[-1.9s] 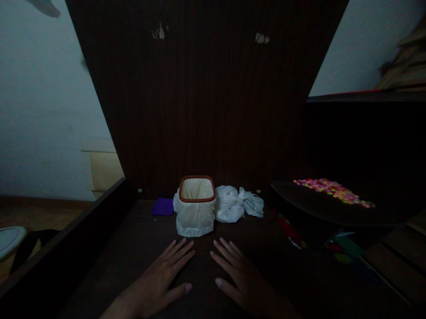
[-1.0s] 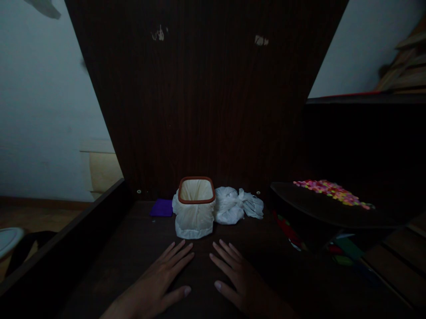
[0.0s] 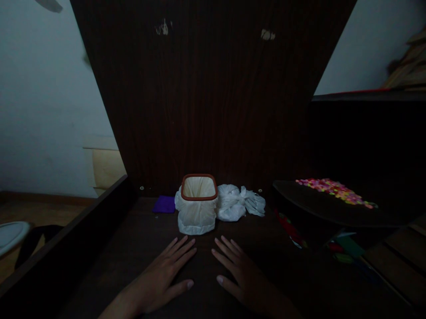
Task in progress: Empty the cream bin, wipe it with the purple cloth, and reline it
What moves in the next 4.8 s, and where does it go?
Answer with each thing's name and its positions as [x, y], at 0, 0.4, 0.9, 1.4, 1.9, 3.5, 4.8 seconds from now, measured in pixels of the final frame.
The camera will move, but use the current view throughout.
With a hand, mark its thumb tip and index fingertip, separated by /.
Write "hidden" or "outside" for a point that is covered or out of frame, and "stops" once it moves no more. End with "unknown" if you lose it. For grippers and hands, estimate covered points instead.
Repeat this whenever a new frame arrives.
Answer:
cream plastic bin: [198, 204] [198, 204] [198, 204] [198, 204] [197, 203] [191, 261] [195, 261]
brown bin rim ring: [200, 187] [200, 187] [200, 187] [200, 187] [198, 187] [192, 250] [195, 248]
thin white bin liner: [197, 214] [197, 214] [197, 214] [197, 214] [194, 213] [197, 283] [201, 284]
right hand: [217, 281]/[209, 252] [217, 281]/[209, 253] [218, 281]/[209, 252] [218, 241]/[211, 242] [201, 202]/[197, 196] [188, 299]/[187, 292] [202, 299]/[186, 226]

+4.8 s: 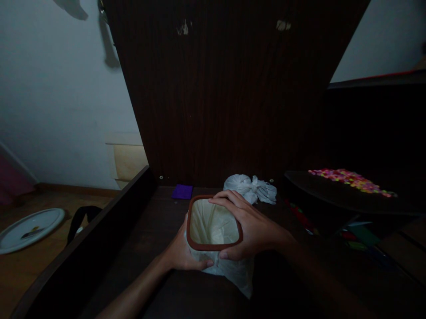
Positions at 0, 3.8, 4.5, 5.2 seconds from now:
cream plastic bin: [213, 237] [215, 237] [215, 249] [215, 249]
brown bin rim ring: [214, 222] [283, 239] [289, 252] [289, 252]
thin white bin liner: [218, 255] [215, 250] [207, 250] [207, 242]
left hand: [211, 265]/[201, 210] [199, 277]/[200, 215] [177, 243]/[176, 246] [187, 251]/[180, 222]
right hand: [223, 259]/[206, 204] [275, 258]/[264, 228] [242, 278]/[236, 252] [245, 259]/[242, 238]

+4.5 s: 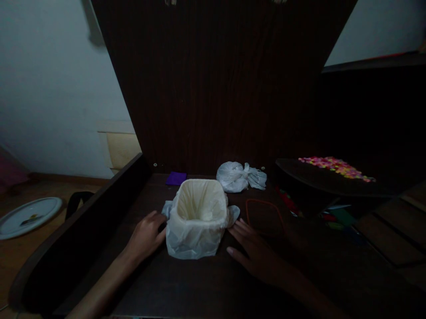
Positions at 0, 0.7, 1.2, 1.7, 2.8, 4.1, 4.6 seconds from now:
thin white bin liner: [198, 230] [197, 222] [194, 212] [200, 178] [205, 177] [210, 154] [217, 161]
left hand: [170, 224]/[169, 227] [177, 228]/[171, 205] unknown
right hand: [229, 252]/[225, 232] [231, 236]/[230, 219] [247, 225]/[247, 191] [248, 156]/[237, 169] [231, 161]/[225, 162] unknown

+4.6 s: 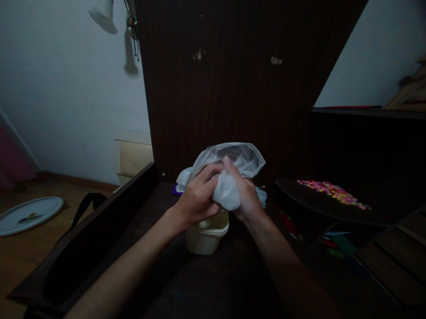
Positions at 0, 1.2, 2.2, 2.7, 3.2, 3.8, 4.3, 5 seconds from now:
cream plastic bin: [206, 230] [206, 230] [206, 230] [206, 230] [206, 230] [206, 230] [206, 230] [205, 220]
thin white bin liner: [225, 175] [222, 188] [160, 183] [162, 188] [162, 185] [164, 183] [160, 186] [160, 186]
left hand: [221, 192]/[231, 186] [231, 207]/[232, 175] [159, 187]/[160, 179] [158, 198]/[166, 185] [164, 189]/[167, 184] [166, 192]/[166, 183] [176, 208]/[181, 195] [193, 233]/[193, 190]
right hand: [221, 161]/[217, 167] [227, 156]/[214, 168] [271, 203]/[263, 212] [274, 213]/[270, 219] [268, 220]/[265, 222] [259, 255]/[256, 218] [268, 260]/[261, 218] [266, 259]/[262, 217]

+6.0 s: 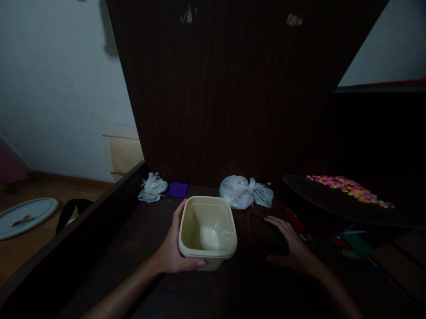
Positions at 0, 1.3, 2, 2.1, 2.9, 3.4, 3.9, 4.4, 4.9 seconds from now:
cream plastic bin: [208, 233] [209, 233] [209, 246] [209, 249] [208, 252] stops
knotted white plastic bag: [243, 192] [247, 189] [208, 198] [208, 210] [208, 217] [213, 219] [215, 220] [212, 223] [211, 223]
left hand: [203, 265]/[185, 198] [203, 263]/[186, 201] [204, 262]/[186, 201] [205, 262]/[183, 199] [185, 248]/[183, 194] [216, 214]/[224, 203] [202, 203]/[208, 205] [201, 203]/[218, 204] [211, 208]/[216, 206]
right hand: [267, 255]/[262, 220] [251, 175]/[255, 181] [234, 167]/[238, 169] [229, 177]/[229, 172] [223, 210]/[209, 187] [225, 211]/[216, 185] [229, 205]/[235, 200] [217, 216]/[210, 215] [216, 216]/[212, 213]

